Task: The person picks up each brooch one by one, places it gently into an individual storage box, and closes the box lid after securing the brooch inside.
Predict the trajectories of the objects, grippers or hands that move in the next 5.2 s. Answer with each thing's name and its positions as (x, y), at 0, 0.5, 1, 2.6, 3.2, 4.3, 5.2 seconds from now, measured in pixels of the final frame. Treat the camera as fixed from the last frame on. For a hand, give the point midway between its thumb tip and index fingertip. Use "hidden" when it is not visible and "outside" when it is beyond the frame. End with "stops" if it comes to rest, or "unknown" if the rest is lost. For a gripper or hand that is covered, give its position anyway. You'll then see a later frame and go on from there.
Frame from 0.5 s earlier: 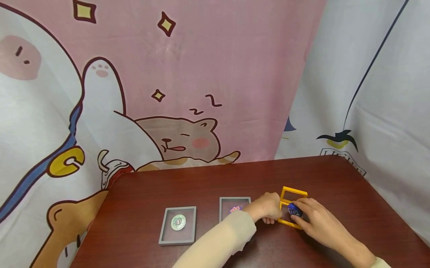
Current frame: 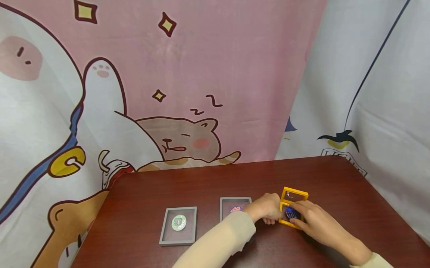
left hand: (284, 219) (285, 220) (285, 219) (285, 220) (286, 197) (292, 220) (289, 222)
right hand: (295, 214) (294, 215) (294, 216) (307, 200) (309, 204) (308, 224) (307, 229)

